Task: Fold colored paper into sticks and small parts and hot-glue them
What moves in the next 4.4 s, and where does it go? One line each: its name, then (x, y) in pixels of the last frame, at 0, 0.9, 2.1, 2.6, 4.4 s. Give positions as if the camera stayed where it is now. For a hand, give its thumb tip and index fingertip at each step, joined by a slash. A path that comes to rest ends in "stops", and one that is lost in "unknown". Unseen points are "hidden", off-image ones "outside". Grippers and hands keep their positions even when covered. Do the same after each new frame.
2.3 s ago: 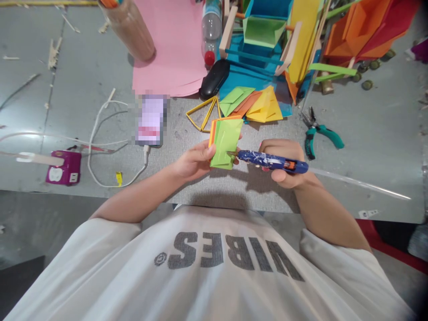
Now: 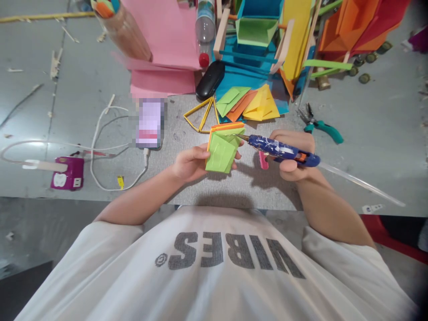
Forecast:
stack of folded green, orange and yellow paper: (223, 149) (218, 142) (212, 133) (211, 133) (218, 142)
blue hot glue gun: (281, 151) (269, 161) (254, 169) (256, 168) hidden
left hand: (210, 153)/(236, 145) (199, 143)/(226, 126) (198, 130)/(219, 120) (197, 131)/(219, 119) (202, 138)/(223, 138)
right hand: (283, 171)/(276, 163) (265, 183)/(271, 168) (254, 192)/(255, 173) (254, 189)/(261, 171) unknown

